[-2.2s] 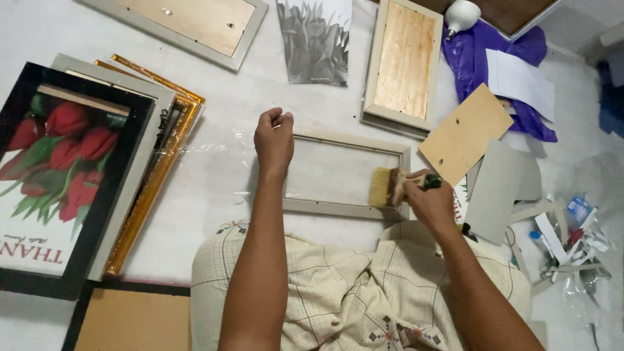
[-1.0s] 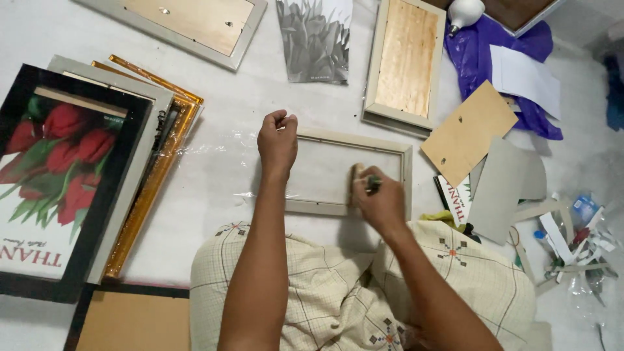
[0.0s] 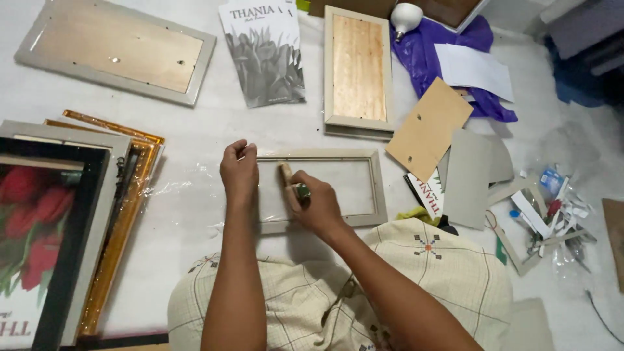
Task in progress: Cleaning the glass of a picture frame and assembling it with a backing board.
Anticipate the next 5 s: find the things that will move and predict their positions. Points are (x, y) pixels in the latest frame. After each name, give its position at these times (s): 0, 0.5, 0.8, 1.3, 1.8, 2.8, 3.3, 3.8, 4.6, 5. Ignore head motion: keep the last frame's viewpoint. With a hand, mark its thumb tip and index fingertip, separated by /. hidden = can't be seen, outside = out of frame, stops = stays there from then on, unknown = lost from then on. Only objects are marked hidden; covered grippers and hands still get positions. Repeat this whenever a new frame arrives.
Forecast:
wide paintbrush with wooden handle: (292, 188) (414, 180) (444, 188) (430, 194) stops
yellow and black cloth: (419, 214) (419, 214) (419, 214) (440, 198) (469, 176) (349, 194) (363, 200) (362, 199) (367, 222) (360, 214)
grey picture frame with glass pane: (312, 191) (315, 187) (327, 183) (316, 191) stops
left hand: (253, 146)/(245, 144) (280, 160)/(270, 155) (321, 192)/(310, 179) (341, 225)/(331, 211) (360, 225)/(355, 212) (348, 177)/(347, 170) (362, 178)/(354, 172) (344, 177)/(338, 179) (385, 203)/(373, 202) (380, 200)/(368, 200)
right hand: (292, 191)/(295, 186) (421, 178)/(421, 175) (469, 187)/(465, 190) (423, 216)/(425, 210) (522, 180)/(520, 185) (379, 180)/(377, 177) (392, 187)/(380, 175) (400, 189)/(381, 169) (389, 207)/(363, 184) (374, 189)/(375, 192)

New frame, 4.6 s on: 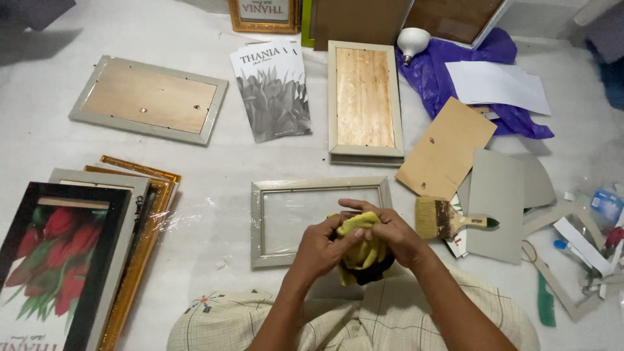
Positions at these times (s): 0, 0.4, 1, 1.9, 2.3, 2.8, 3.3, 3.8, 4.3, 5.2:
yellow and black cloth: (363, 248) (357, 239) (354, 225) (252, 217) (237, 225) (248, 248) (240, 207) (247, 256) (244, 202) (277, 211)
left hand: (364, 232)/(355, 231) (358, 229)/(349, 229) (330, 215)/(311, 188) (240, 236)/(231, 212) (242, 233)/(242, 222) (239, 233)/(243, 222) (240, 232)/(246, 225) (238, 232)/(245, 225) (241, 230)/(248, 222) (244, 230)/(249, 220)
right hand: (367, 236)/(343, 212) (357, 216)/(360, 220) (342, 222)/(355, 204) (276, 232)/(262, 214) (258, 238)/(253, 226) (266, 253)/(263, 247) (253, 207)/(255, 208) (255, 252)/(260, 249) (255, 205)/(257, 202) (288, 209)/(285, 204)

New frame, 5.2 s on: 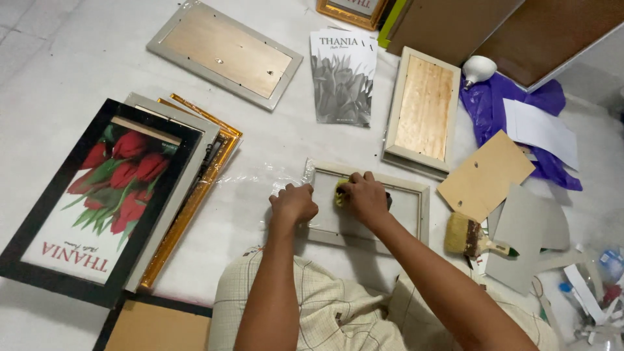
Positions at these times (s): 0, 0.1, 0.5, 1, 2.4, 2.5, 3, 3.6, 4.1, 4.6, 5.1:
yellow and black cloth: (346, 193) (347, 188) (354, 218) (358, 211) (390, 222) (393, 219) (413, 210) (394, 236) (386, 233) (386, 225) (391, 195)
left hand: (309, 202)/(310, 194) (310, 202)/(311, 194) (316, 194)/(305, 179) (318, 183)/(308, 169) (369, 213)/(368, 210) (370, 206)/(367, 205) (379, 208)/(378, 202) (387, 229)/(393, 224) (398, 224)/(369, 209) (388, 231)/(392, 219) (389, 199)/(392, 190)
right hand: (347, 195)/(345, 190) (348, 189)/(346, 184) (354, 220)/(347, 213) (356, 218)/(354, 210) (394, 258)/(392, 237) (394, 259)/(395, 239) (415, 250)/(415, 242) (419, 238)/(421, 215) (460, 223)/(453, 205) (465, 220)/(458, 203) (471, 217)/(465, 199)

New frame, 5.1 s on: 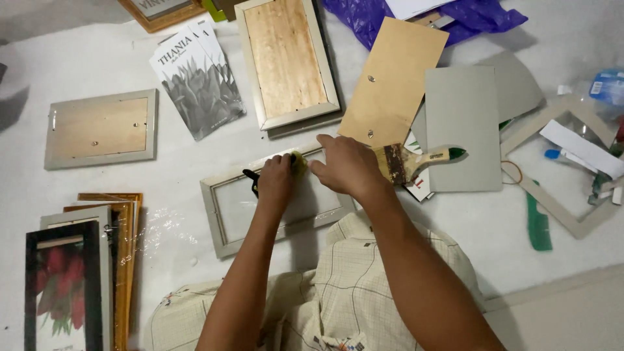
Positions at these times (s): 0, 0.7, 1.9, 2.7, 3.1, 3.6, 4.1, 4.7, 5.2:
yellow and black cloth: (291, 164) (272, 180) (277, 169) (308, 190) (273, 168) (297, 201) (288, 184) (278, 193) (274, 198)
left hand: (290, 169)/(288, 159) (313, 176)/(311, 161) (316, 165)/(312, 159) (317, 186)/(317, 187) (311, 161)/(309, 159) (310, 204)/(311, 197) (291, 182)/(294, 176) (288, 185)/(291, 184) (283, 194)/(289, 189)
right hand: (316, 164)/(323, 141) (307, 172)/(314, 149) (328, 133)/(330, 121) (325, 147)/(324, 134) (320, 143)/(320, 130) (318, 178)/(314, 165) (318, 188)/(317, 174) (322, 189)/(324, 180) (328, 201)/(318, 165)

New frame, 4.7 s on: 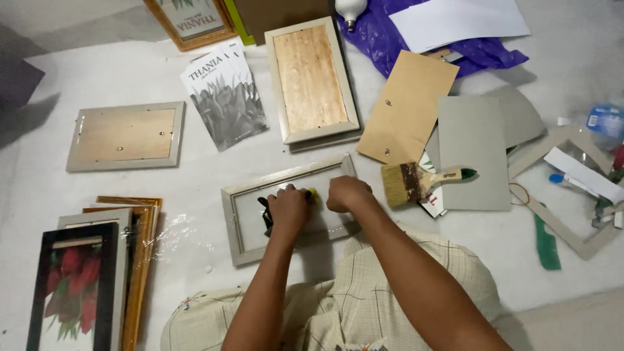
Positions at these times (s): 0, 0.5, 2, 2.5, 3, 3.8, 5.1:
yellow and black cloth: (293, 204) (288, 209) (255, 198) (248, 234) (243, 218) (238, 237) (235, 228)
left hand: (302, 196)/(304, 197) (297, 205)/(303, 201) (284, 186)/(283, 182) (281, 218)/(279, 220) (270, 199)/(265, 202) (269, 222)/(264, 221) (254, 216)/(253, 216)
right hand: (336, 201)/(336, 193) (341, 212)/(332, 179) (339, 211)/(330, 179) (339, 215)/(331, 178) stops

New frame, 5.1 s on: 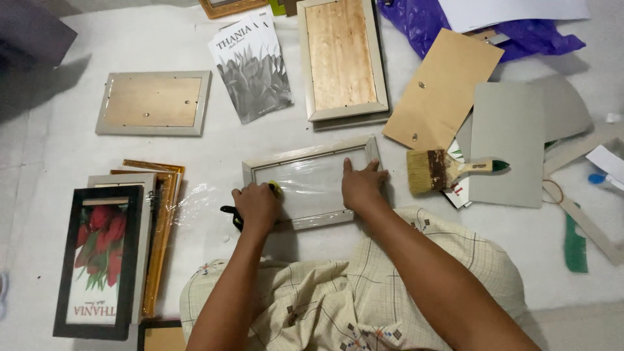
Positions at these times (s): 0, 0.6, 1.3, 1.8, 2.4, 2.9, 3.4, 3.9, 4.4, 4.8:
yellow and black cloth: (249, 205) (245, 203) (240, 206) (237, 193) (243, 222) (241, 181) (248, 212) (255, 206) (255, 182) (276, 207)
left hand: (268, 194)/(267, 194) (266, 189)/(263, 191) (261, 197)/(259, 195) (262, 178)/(260, 179) (277, 210)/(273, 206) (271, 170)/(269, 169) (280, 200)/(280, 198) (283, 195)/(282, 189) (286, 171)/(285, 169) (303, 202)/(304, 198)

